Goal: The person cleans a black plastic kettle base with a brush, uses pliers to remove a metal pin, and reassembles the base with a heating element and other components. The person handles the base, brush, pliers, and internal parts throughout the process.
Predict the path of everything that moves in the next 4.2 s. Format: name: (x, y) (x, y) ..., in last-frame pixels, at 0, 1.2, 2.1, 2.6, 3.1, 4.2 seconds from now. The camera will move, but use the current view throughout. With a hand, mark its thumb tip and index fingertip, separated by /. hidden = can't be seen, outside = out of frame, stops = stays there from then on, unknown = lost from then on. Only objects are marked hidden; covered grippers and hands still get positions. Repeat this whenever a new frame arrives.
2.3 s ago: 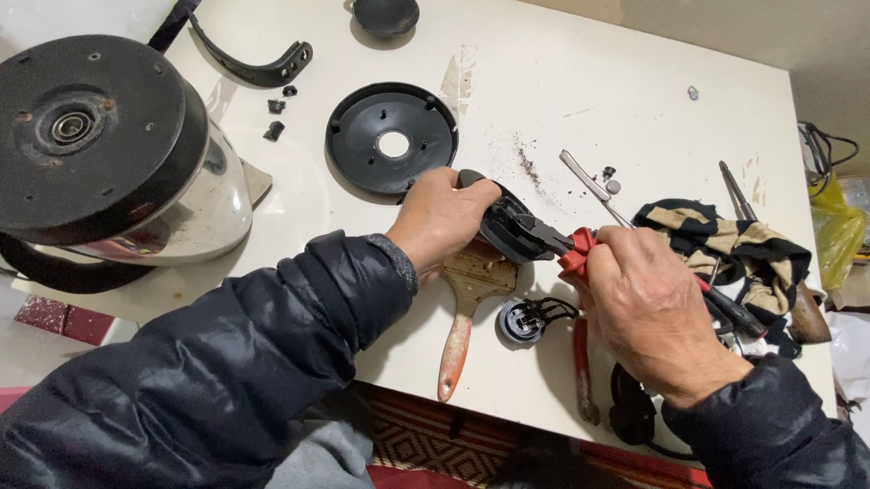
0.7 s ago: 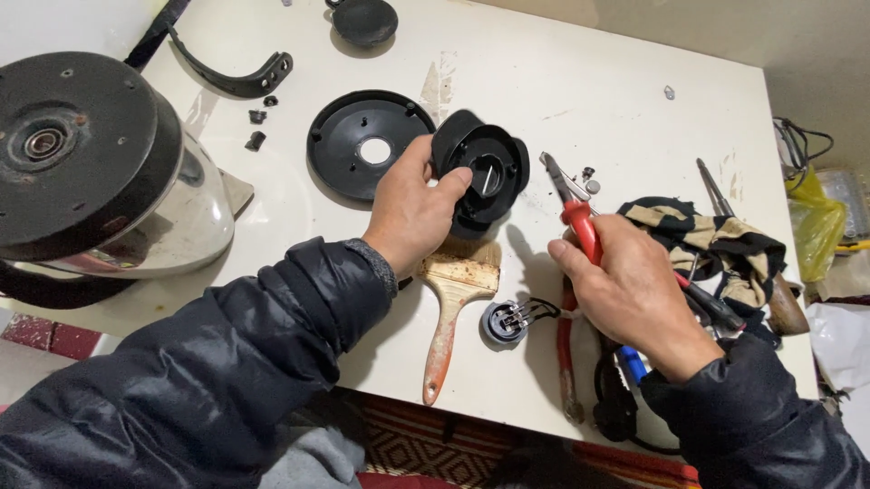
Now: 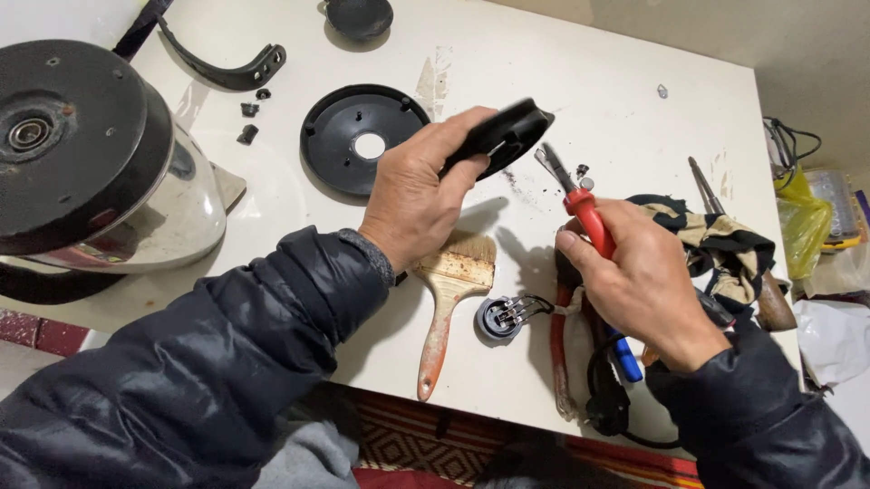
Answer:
black three-lobed plastic kettle base: (500, 139) (455, 182) (457, 256) (457, 256) (457, 256) (435, 240)
red-handled cutting pliers: (582, 206) (562, 241) (561, 244) (560, 247) (560, 247) (817, 276)
left hand: (479, 156)/(494, 110) (426, 167)/(431, 115) (526, 191)/(536, 172) (527, 153)/(536, 161) (529, 159)/(534, 165) (426, 284)/(415, 196)
right hand: (567, 236)/(569, 233) (566, 247)/(538, 241) (565, 256)/(537, 249) (567, 255)/(531, 243) (568, 256)/(534, 249) (782, 284)/(794, 308)

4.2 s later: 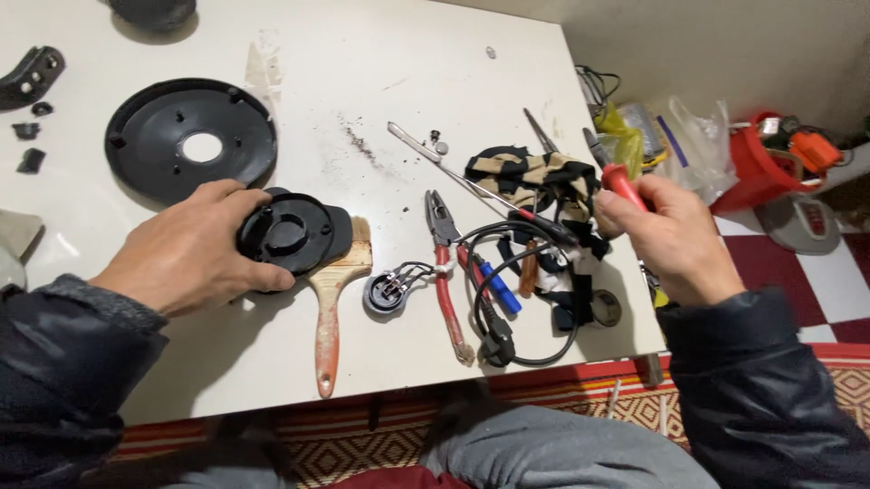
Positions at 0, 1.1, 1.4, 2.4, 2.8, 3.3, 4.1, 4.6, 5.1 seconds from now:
black three-lobed plastic kettle base: (290, 232) (304, 223) (320, 223) (346, 211) (326, 202) (315, 189) (297, 171) (224, 131) (237, 132)
red-handled cutting pliers: (618, 183) (570, 192) stops
left hand: (295, 281)/(261, 193) (321, 287)/(283, 176) (328, 295)/(307, 173) (291, 151)/(367, 166) (279, 146)/(350, 163) (252, 132)/(321, 145) (218, 114)/(295, 119) (121, 77)/(236, 86) (147, 75)/(248, 96)
right hand: (601, 198)/(613, 215) (448, 202)/(452, 176) (358, 222)/(348, 220) (401, 217)/(388, 202) (510, 158)/(499, 179) (586, 152)/(584, 153) (592, 200)/(595, 193) (529, 236)/(530, 223) (329, 346)/(314, 329)

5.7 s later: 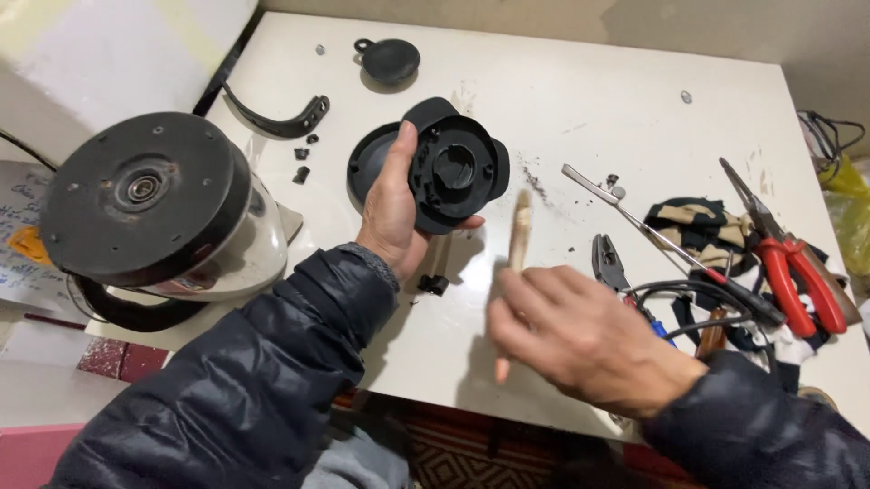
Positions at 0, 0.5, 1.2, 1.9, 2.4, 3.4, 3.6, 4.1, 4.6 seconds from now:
black three-lobed plastic kettle base: (454, 166) (502, 173) (503, 193) (506, 197) (505, 207) (505, 201) (510, 199) (514, 202) (511, 194)
wooden paintbrush with orange handle: (517, 258) (547, 228) (553, 242) (575, 223) (559, 251) (646, 213) (668, 222) (621, 233) (688, 235)
left hand: (407, 123)/(460, 140) (463, 134)/(503, 166) (483, 151)/(511, 193) (479, 148)/(516, 186) (484, 156)/(520, 199) (475, 151)/(508, 178) (475, 151)/(511, 175) (484, 152)/(518, 183) (481, 151)/(519, 176)
right hand: (488, 345)/(501, 307) (570, 239)/(568, 226) (569, 255)/(565, 242) (582, 255)/(584, 241) (572, 264)/(574, 251) (657, 226)/(665, 207) (694, 217)/(694, 211) (637, 239)/(634, 226) (684, 211)/(696, 200)

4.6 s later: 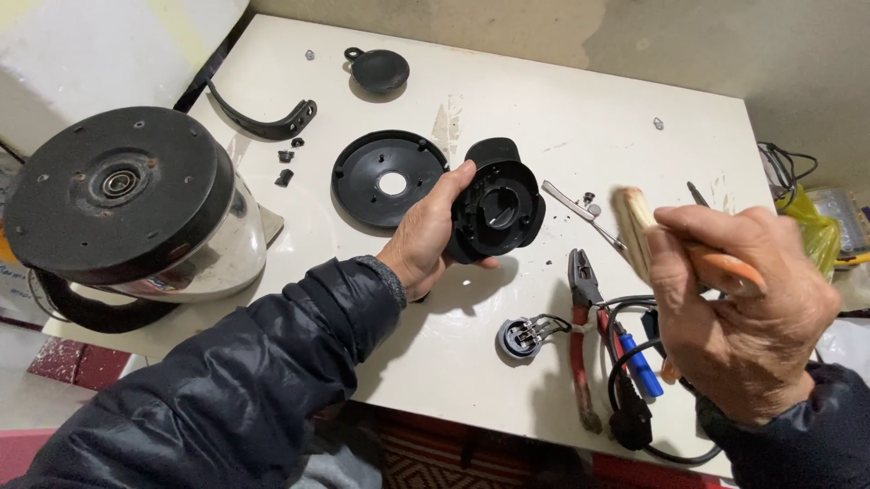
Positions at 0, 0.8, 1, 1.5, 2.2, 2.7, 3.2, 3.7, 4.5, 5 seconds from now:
black three-lobed plastic kettle base: (496, 204) (520, 237) (517, 241) (524, 239) (507, 223) (453, 195) (465, 205) (502, 200) (504, 177) (511, 190)
wooden paintbrush with orange handle: (659, 247) (613, 251) (614, 255) (639, 251) (682, 315) (486, 365) (576, 267) (551, 275) (585, 237) (621, 222)
left hand: (469, 162)/(504, 187) (489, 178)/(526, 200) (490, 181)/(523, 208) (497, 182)/(533, 212) (488, 203)/(479, 204) (433, 167)/(427, 172) (430, 159)/(436, 185) (473, 177)/(471, 218) (464, 177)/(495, 184) (472, 172)/(502, 189)
right hand: (657, 226)/(667, 216) (584, 241)/(585, 215) (584, 243)/(579, 221) (588, 248)/(588, 224) (610, 302)/(646, 246) (450, 434)/(456, 416) (547, 333)/(578, 303) (535, 298)/(546, 296) (605, 230)/(605, 232) (636, 222)/(641, 220)

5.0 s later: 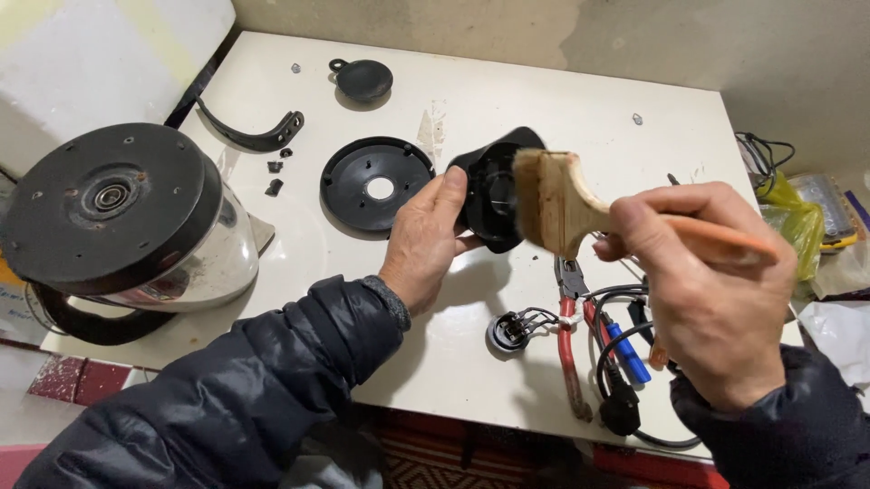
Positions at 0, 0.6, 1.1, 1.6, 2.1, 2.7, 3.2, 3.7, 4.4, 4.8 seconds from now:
black three-lobed plastic kettle base: (496, 190) (501, 213) (553, 224) (562, 188) (547, 199) (513, 199) (524, 201) (476, 183) (481, 203) (486, 206)
wooden paintbrush with orange handle: (598, 215) (614, 229) (646, 307) (655, 298) (651, 295) (617, 251) (592, 261) (674, 196) (674, 244) (666, 240)
left hand: (457, 174)/(487, 189) (475, 185)/(461, 228) (538, 260)/(551, 217) (549, 269)/(492, 164) (518, 235)/(530, 223) (497, 229)/(503, 228) (501, 233)/(508, 235) (461, 201)/(463, 204) (459, 206)/(457, 219) (452, 208)/(441, 167)
right hand: (612, 214)/(616, 212) (619, 213)/(623, 224) (615, 196)/(607, 198) (623, 209)/(639, 186) (623, 211)/(632, 199) (703, 247)/(641, 235) (627, 254)/(604, 241) (636, 234)/(652, 223) (630, 295)/(658, 241) (571, 336)/(551, 286)

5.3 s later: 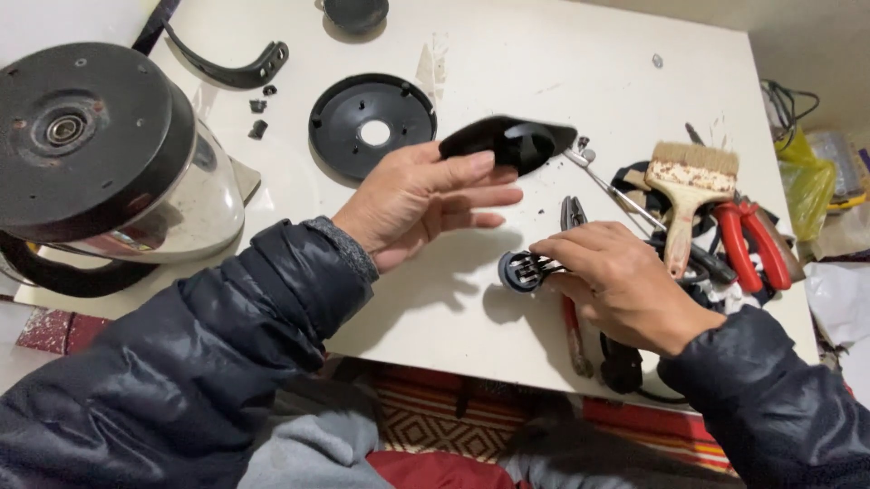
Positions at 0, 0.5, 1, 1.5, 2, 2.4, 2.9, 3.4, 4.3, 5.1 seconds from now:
black three-lobed plastic kettle base: (507, 144) (518, 191) (527, 235) (526, 248) (524, 248) (525, 251) (527, 253) (530, 252) (528, 251) (531, 266)
round kettle connector with power cord: (521, 270) (568, 230) (574, 229) (548, 241) (541, 244) (544, 247) (544, 258) (546, 260) (543, 262) (546, 254)
left hand: (488, 152)/(504, 167) (481, 149)/(503, 204) (502, 182)/(485, 223) (510, 186)/(512, 228) (508, 179)/(513, 230) (526, 201)/(525, 238) (530, 201)/(530, 243) (546, 271)/(548, 245) (538, 272)/(544, 248) (536, 238)/(541, 253)
right hand: (553, 277)/(536, 250) (591, 250)/(585, 212) (595, 253)/(588, 215) (577, 254)/(573, 236) (571, 255)/(564, 241) (574, 258)/(566, 240) (575, 267)/(565, 247) (586, 266)/(570, 251) (574, 276)/(569, 248) (573, 259)/(558, 237)

